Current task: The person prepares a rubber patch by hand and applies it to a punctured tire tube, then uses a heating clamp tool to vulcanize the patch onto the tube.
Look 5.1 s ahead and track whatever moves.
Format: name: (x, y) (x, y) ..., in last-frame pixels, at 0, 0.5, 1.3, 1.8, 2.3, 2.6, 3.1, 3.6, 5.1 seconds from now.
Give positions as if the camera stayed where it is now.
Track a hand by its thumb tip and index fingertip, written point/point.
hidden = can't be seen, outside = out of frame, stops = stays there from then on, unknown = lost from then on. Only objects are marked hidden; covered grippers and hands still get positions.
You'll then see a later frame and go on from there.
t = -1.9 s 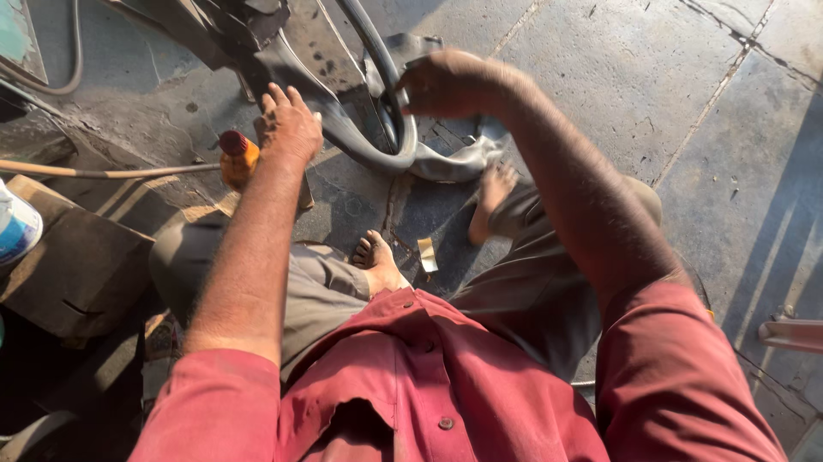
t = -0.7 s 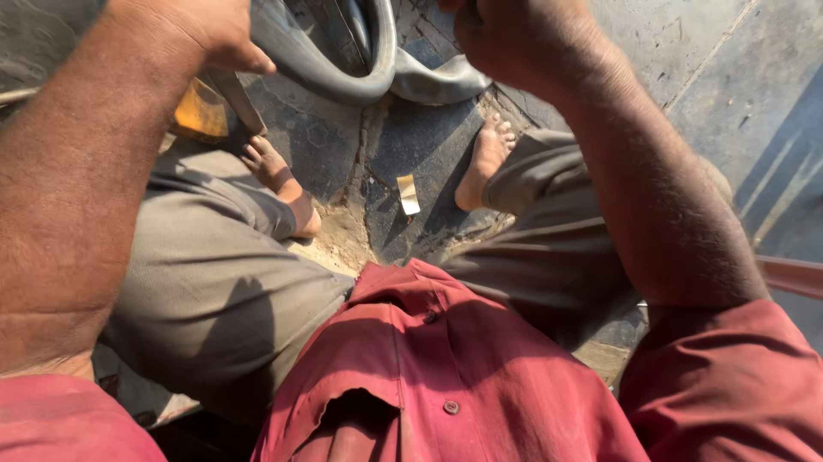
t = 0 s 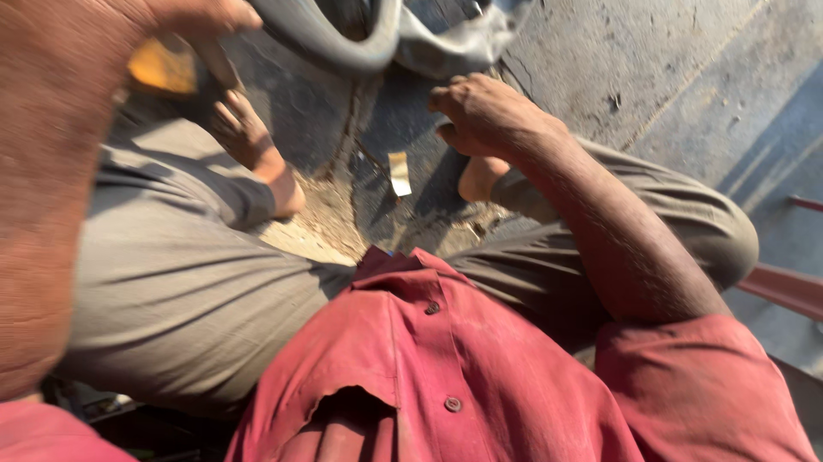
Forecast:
yellow rubber patch strip: (399, 173) (399, 173) (376, 195) (392, 77) (388, 105) (391, 94) (322, 95) (319, 50) (310, 46)
gray rubber inner tube: (315, 36) (311, 52) (306, 73) outside stops
right hand: (443, 133)/(438, 107) (400, 150)/(396, 146) (384, 180)/(375, 175) (426, 76)/(413, 63) (421, 105)/(412, 97) (431, 98)/(420, 82) (369, 84)/(347, 45) (366, 27)/(348, 1) (347, 29)/(338, 11)

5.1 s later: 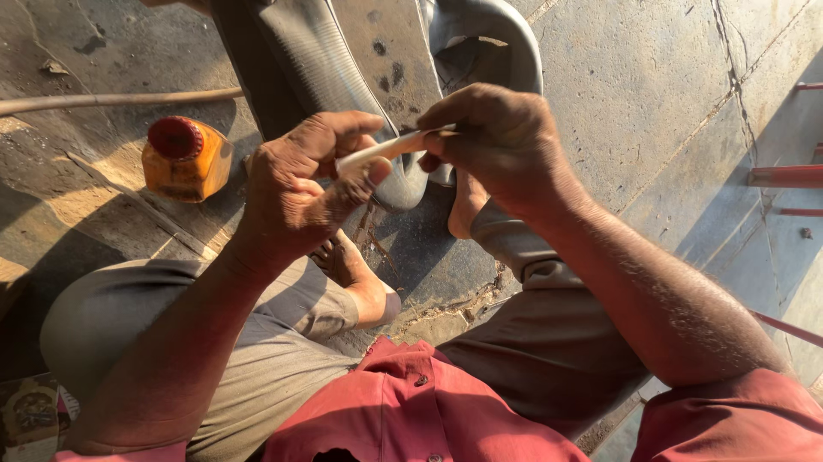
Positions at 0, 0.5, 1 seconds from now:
left hand: (382, 166)/(376, 128) (376, 161)/(377, 145) (354, 152)/(364, 139)
right hand: (432, 142)/(425, 126) (403, 152)/(392, 142) (427, 138)/(411, 127)

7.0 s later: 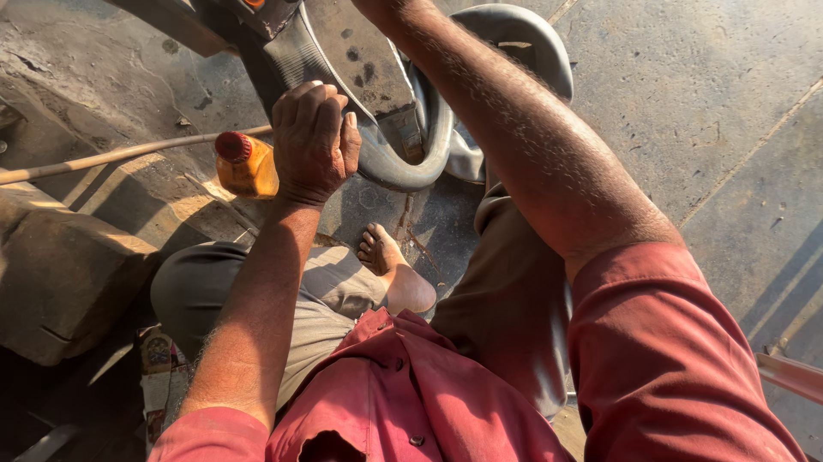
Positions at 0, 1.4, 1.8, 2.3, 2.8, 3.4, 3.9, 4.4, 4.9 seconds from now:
gray rubber inner tube: (377, 154) (357, 155) (362, 158) (363, 158) (363, 155) (363, 155) (363, 155) (364, 159) (368, 151)
left hand: (351, 115)/(344, 100) (329, 109)/(322, 93) (326, 106)/(321, 93) (331, 100)/(326, 85) (330, 99)/(326, 84) (331, 98)/(326, 82) (328, 99)/(328, 83) (334, 154)/(326, 163) (318, 123)/(320, 137)
right hand: (337, 7)/(336, 1) (385, 181)/(381, 153) (371, 153)/(385, 148) (374, 152)/(388, 148) (374, 152)/(390, 146) (373, 151)/(392, 143) (374, 150)/(393, 143) (375, 161)/(381, 148) (407, 173)/(390, 159)

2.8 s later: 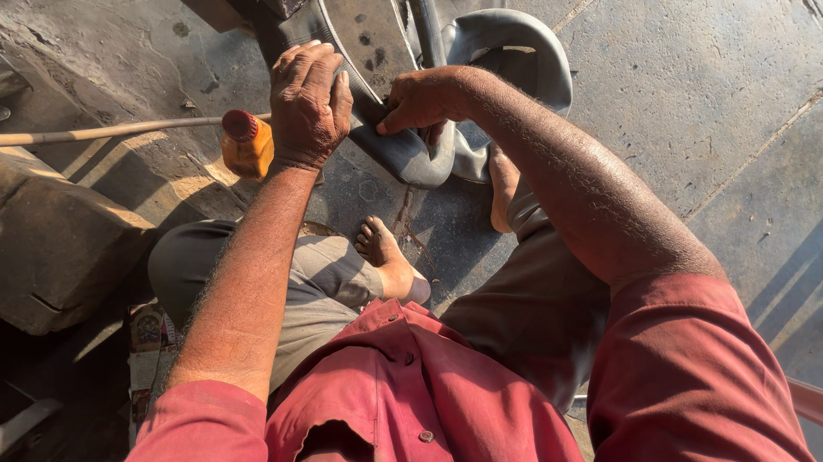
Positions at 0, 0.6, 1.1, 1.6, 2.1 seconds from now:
left hand: (342, 73)/(339, 57) (342, 72)/(339, 55) (339, 72)/(340, 56) (343, 127)/(334, 137) (329, 93)/(330, 107)
right hand: (381, 130)/(397, 128) (380, 129)/(400, 124) (382, 128)/(400, 124) (382, 140)/(388, 129) (414, 152)/(397, 138)

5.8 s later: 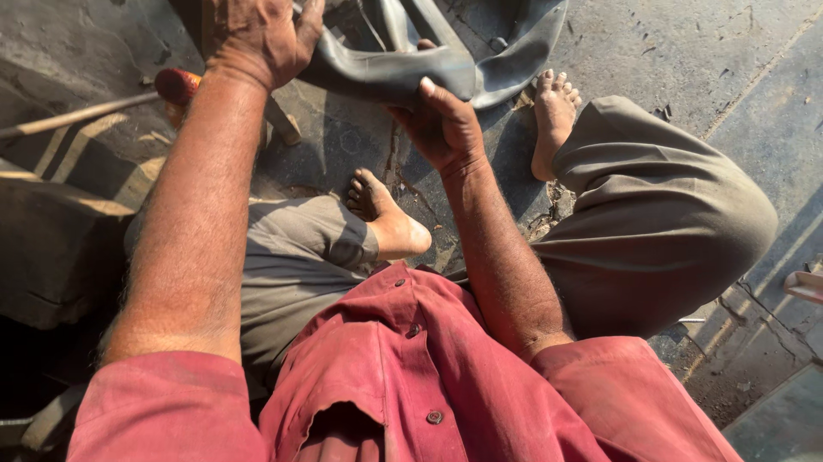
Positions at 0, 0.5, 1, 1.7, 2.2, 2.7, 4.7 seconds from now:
gray rubber inner tube: (379, 74) (365, 74) (362, 81) (340, 75) (349, 74) (346, 72) (364, 71)
right hand: (427, 84)/(420, 45) (412, 97)/(405, 51) (410, 91)/(406, 83) (403, 86)/(391, 84) (411, 85)/(395, 84) (413, 82)/(392, 88) (439, 71)/(412, 69)

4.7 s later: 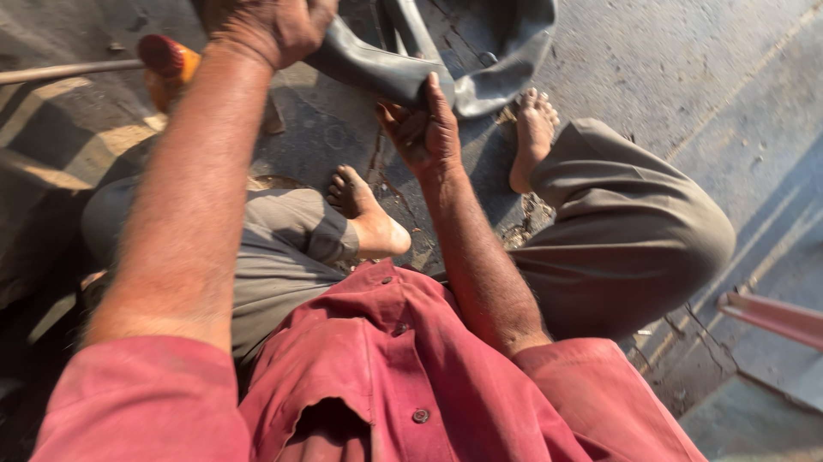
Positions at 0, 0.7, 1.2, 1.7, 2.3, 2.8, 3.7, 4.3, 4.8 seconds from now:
gray rubber inner tube: (366, 67) (378, 75) (349, 70) (344, 72) (336, 73) stops
right hand: (435, 77)/(408, 73) (423, 99)/(419, 64) (421, 88)/(396, 95) (412, 94)/(391, 107) (422, 98)/(399, 109) (404, 133)/(409, 115) (397, 145)/(392, 128) (386, 130)/(386, 138) (388, 134)/(383, 138)

